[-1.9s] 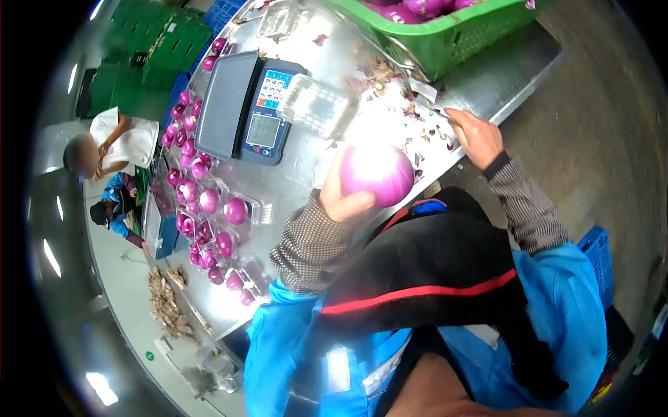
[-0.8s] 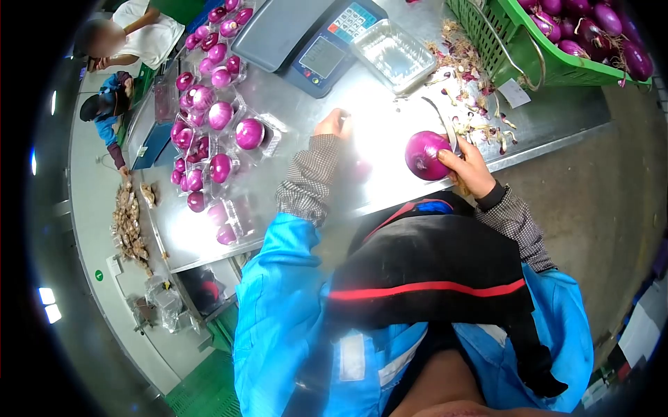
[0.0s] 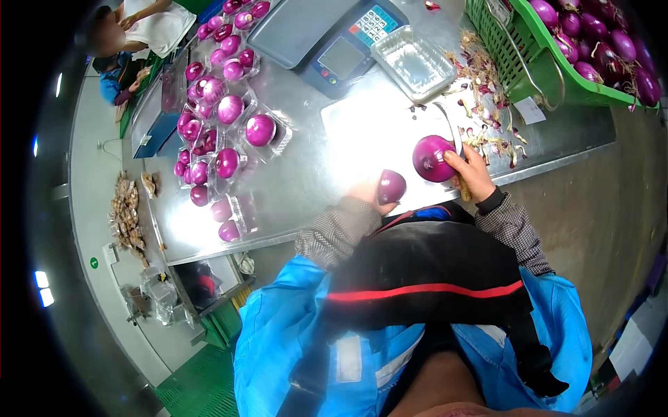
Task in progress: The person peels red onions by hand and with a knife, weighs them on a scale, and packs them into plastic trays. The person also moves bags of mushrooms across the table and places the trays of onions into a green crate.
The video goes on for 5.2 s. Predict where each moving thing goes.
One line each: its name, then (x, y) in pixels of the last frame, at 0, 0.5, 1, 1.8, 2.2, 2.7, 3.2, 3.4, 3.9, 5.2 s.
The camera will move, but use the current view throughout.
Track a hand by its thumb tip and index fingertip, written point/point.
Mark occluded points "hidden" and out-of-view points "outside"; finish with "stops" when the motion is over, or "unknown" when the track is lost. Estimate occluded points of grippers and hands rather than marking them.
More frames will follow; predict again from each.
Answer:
large peeled red onion: (434, 158) (374, 107) (351, 101) (254, 201) stops
peeled red onion: (389, 187) (321, 115) (325, 120) (241, 208) stops
clear plastic tray: (355, 130) (355, 130) (335, 111) (251, 204) stops
clear plastic tray: (413, 64) (413, 64) (413, 64) (413, 64) (416, 64) (413, 63) (419, 56) (418, 55) (419, 51) (390, 131)
curved paring knife: (456, 141) (388, 83) (374, 89) (385, 117) (473, 132) (499, 134) (501, 141) (503, 142) (505, 149) (515, 144)
left hand: (392, 206)/(382, 170) (334, 129)/(308, 105) (313, 111)/(309, 101) (313, 114)/(307, 98) (422, 99)/(418, 90) (426, 94)/(422, 85) (422, 90)/(426, 81) (426, 92)/(424, 82) (434, 87)/(428, 79) (425, 163)/(423, 141)
right hand: (446, 156)/(439, 149) (376, 104)/(386, 95) (374, 106)/(379, 98) (379, 131)/(377, 129) (464, 142)/(461, 140) (491, 145)/(487, 142) (491, 154)/(487, 150) (492, 156)/(488, 153) (491, 164)/(486, 161) (506, 153)/(502, 151)

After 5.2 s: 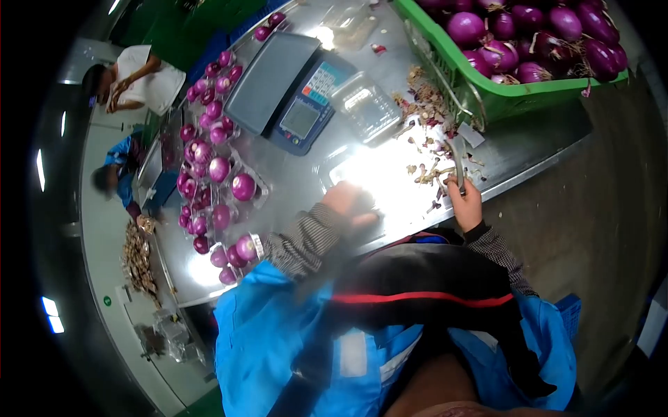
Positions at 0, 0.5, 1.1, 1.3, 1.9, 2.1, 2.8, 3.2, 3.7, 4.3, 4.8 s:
curved paring knife: (459, 172) (466, 177) (484, 146) (436, 163) (442, 182) (454, 174) (456, 175) (445, 160) (375, 209) hidden hidden
round red onion: hidden outside (428, 87) (417, 168) (402, 188) (416, 188) (398, 176) (402, 214) (339, 286) (268, 358) hidden
left hand: (367, 208)/(363, 189) (444, 11)/outside (402, 70)/(425, 60) (392, 152)/(422, 135) (418, 203)/(379, 141) (427, 206)/(387, 140) (417, 189)/(409, 139) (411, 216)/(419, 182) (351, 261)/(340, 242) (268, 363)/(261, 356) (206, 343)/(202, 339)
right hand: (450, 183)/(448, 182) (464, 186)/(463, 183) (487, 170)/(488, 160) (463, 180)/(459, 157) (450, 192)/(452, 171) (448, 188)/(453, 166) (447, 187)/(447, 170) (441, 172)/(447, 158) (368, 232)/(361, 220) (259, 349)/(256, 346) (208, 331)/(205, 328)

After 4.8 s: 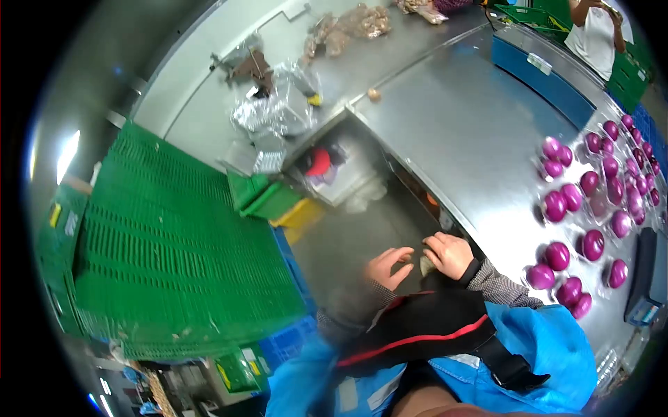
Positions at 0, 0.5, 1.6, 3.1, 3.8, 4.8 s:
wrapped pack of brown mushrooms: hidden (297, 36) (300, 65) (355, 75) (363, 75) (412, 30)
wrapped pack of pale mushrooms: (311, 49) (311, 49) (311, 49) (336, 24) (360, 16) hidden
left hand: (410, 267)/(410, 250) (360, 95)/(362, 91) (297, 56)/(288, 62) (341, 29)/(335, 32) (350, 57)/(348, 42) (397, 33)/(388, 32)
right hand: (427, 253)/(429, 244) (415, 142)/(417, 134) (412, 84)/(414, 90) (412, 84)/(413, 87) (411, 81)/(411, 82) (407, 81)/(408, 87)

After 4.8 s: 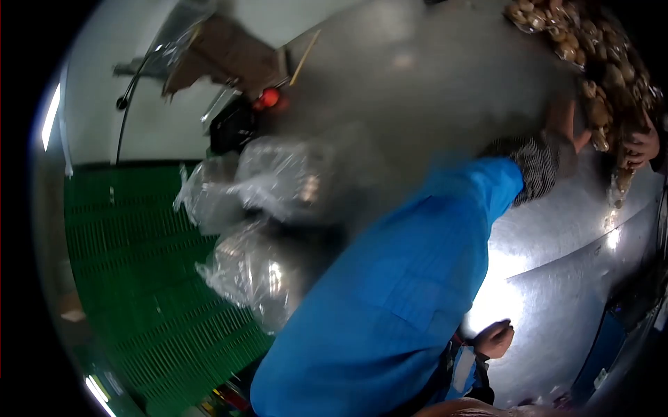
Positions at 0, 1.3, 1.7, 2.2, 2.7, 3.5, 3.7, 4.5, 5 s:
black and yellow cloth item: hidden (330, 264) (330, 264) (330, 264) (330, 264) (319, 250) (328, 228) (322, 410) outside
clear bag of plastic trays: (266, 276) (266, 276) (266, 276) (266, 276) (266, 276) (290, 288) (288, 283) (286, 287) hidden
left hand: (585, 138)/(568, 102) (454, 395)/(464, 388) outside outside outside (291, 333)/(276, 330) (292, 333)/(278, 327) (292, 335)/(277, 327) outside
right hand: (507, 320)/(499, 329) (423, 411)/(419, 408) outside outside outside (322, 277)/(324, 266) (333, 249)/(335, 237) outside/(300, 413) outside

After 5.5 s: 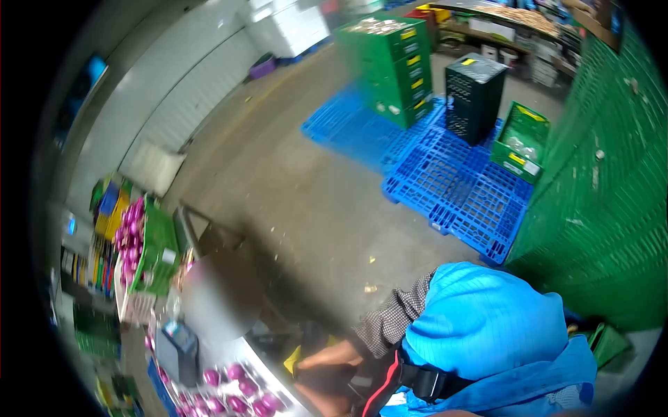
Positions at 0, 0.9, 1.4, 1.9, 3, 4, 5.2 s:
black and yellow cloth item: (311, 354) (296, 276) (305, 198) (300, 184) (211, 214) (184, 287) (163, 283)
left hand: (299, 376)/(301, 356) (275, 274)/(293, 263) (294, 203)/(305, 205) (297, 188)/(304, 199) (218, 222)/(229, 223) (182, 313)/(189, 308) (188, 260)/(183, 259)
right hand: (300, 367)/(297, 380) (279, 288)/(282, 279) (298, 210)/(299, 212) (309, 201)/(306, 200) (236, 222)/(239, 213) (188, 250)/(190, 252) (187, 263)/(187, 264)

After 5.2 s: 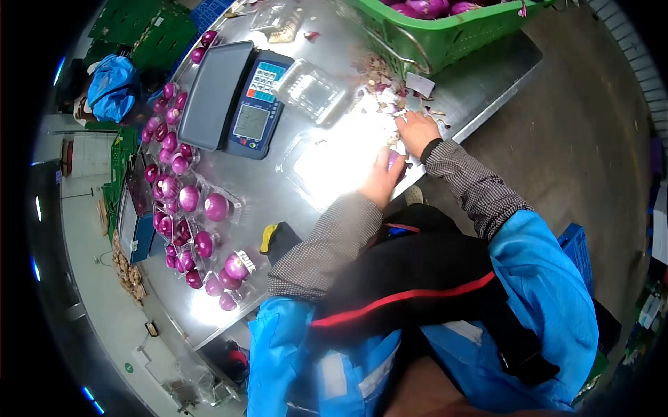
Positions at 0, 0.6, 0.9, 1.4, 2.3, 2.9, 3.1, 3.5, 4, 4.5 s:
curved paring knife: (402, 113) (406, 124) (403, 127) (415, 145) (412, 135) (401, 161) (416, 147) (442, 132) (450, 133) (445, 76)
round red onion: (390, 161) (400, 153) (398, 150) (385, 143) (370, 200) (308, 171) (329, 151) hidden hidden hidden
small red onion: hidden hidden hidden hidden hidden hidden outside outside outside (364, 36)
left hand: (402, 175)/(405, 157) (394, 174)/(375, 148) (411, 164)/(389, 149) (397, 154)/(376, 128) (344, 205)/(365, 161) (318, 177)/(292, 158) (320, 88)/(304, 59) outside outside (356, 26)/(363, 8)
right hand: (407, 130)/(405, 125) (416, 141)/(417, 138) (407, 139)/(409, 136) (406, 133)/(399, 145) (426, 141)/(417, 130) (413, 166)/(413, 163) (426, 153)/(424, 149) (458, 141)/(460, 140) (465, 142)/(464, 140) (460, 99)/(447, 88)

